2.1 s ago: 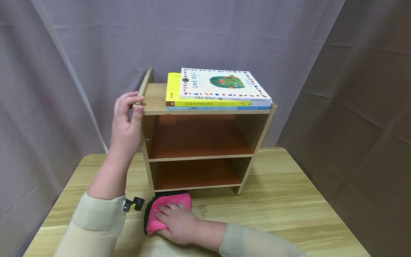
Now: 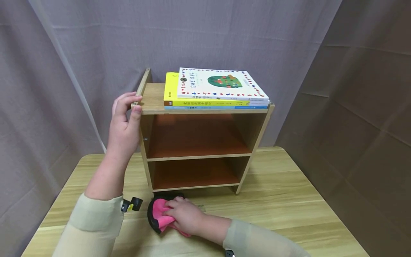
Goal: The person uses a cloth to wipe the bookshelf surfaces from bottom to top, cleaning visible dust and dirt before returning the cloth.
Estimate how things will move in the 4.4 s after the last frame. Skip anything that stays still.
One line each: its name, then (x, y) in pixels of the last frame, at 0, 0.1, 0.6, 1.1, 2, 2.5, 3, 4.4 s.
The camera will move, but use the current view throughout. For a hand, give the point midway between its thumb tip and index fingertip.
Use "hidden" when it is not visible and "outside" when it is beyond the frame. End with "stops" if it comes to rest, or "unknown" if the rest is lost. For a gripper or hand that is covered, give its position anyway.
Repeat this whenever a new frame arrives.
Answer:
pink cloth with black trim: (168, 213) (168, 214) (176, 215) (190, 212) (221, 176) (230, 174) (230, 171) (227, 170)
right hand: (171, 217) (172, 218) (182, 219) (196, 217) (228, 181) (238, 176) (242, 171) (231, 178)

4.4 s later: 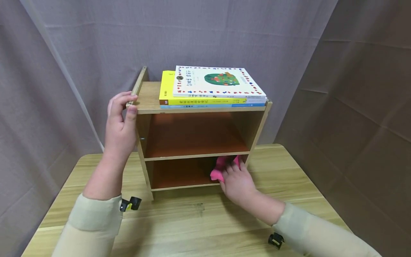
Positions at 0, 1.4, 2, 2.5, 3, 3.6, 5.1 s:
pink cloth with black trim: (225, 168) (217, 171) (211, 172) (205, 172) (197, 173) (187, 175) (166, 178)
right hand: (229, 176) (214, 176) (207, 178) (201, 180) (193, 181) (183, 183) (165, 188)

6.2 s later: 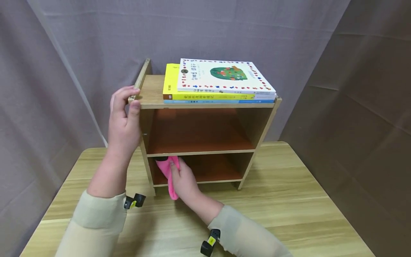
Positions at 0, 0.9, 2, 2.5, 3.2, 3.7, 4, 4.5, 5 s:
pink cloth with black trim: (170, 174) (159, 177) (158, 179) (163, 180) (163, 182) (170, 181) (178, 180) (193, 177) (183, 175)
right hand: (177, 166) (162, 166) (162, 169) (166, 174) (168, 182) (176, 182) (183, 180) (197, 177) (189, 181)

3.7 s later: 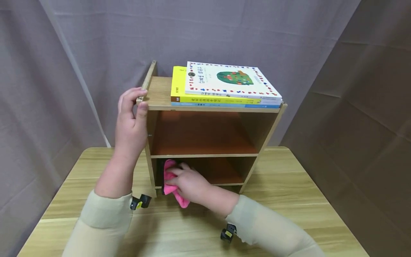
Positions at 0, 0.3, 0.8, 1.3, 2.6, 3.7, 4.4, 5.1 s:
pink cloth with black trim: (173, 182) (181, 182) (195, 179) (185, 177) (191, 177) (208, 178) (229, 183) (257, 181)
right hand: (179, 184) (185, 182) (199, 180) (191, 183) (198, 183) (214, 184) (236, 188) (264, 190)

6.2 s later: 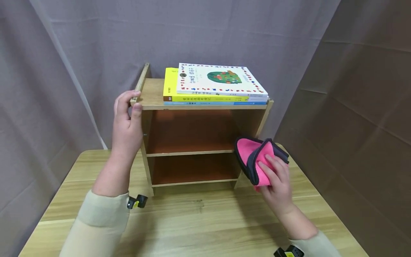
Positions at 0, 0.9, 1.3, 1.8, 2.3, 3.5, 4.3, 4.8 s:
pink cloth with black trim: (261, 161) (253, 160) (251, 160) (248, 163) (246, 166) (243, 174) (241, 178) (243, 179)
right hand: (263, 170) (251, 168) (249, 167) (248, 169) (247, 172) (244, 179) (242, 184) (244, 183)

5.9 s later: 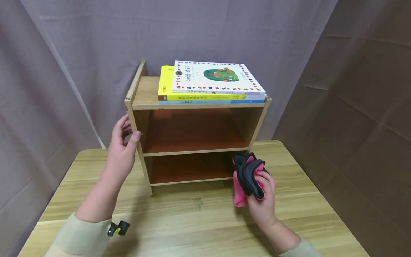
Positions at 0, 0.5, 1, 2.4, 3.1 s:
pink cloth with black trim: (249, 178) (258, 176) (262, 166) (250, 156) (232, 153)
left hand: (142, 122) (150, 154) (157, 164) (157, 170) (158, 171)
right hand: (256, 181) (267, 177) (269, 166) (249, 160) (225, 159)

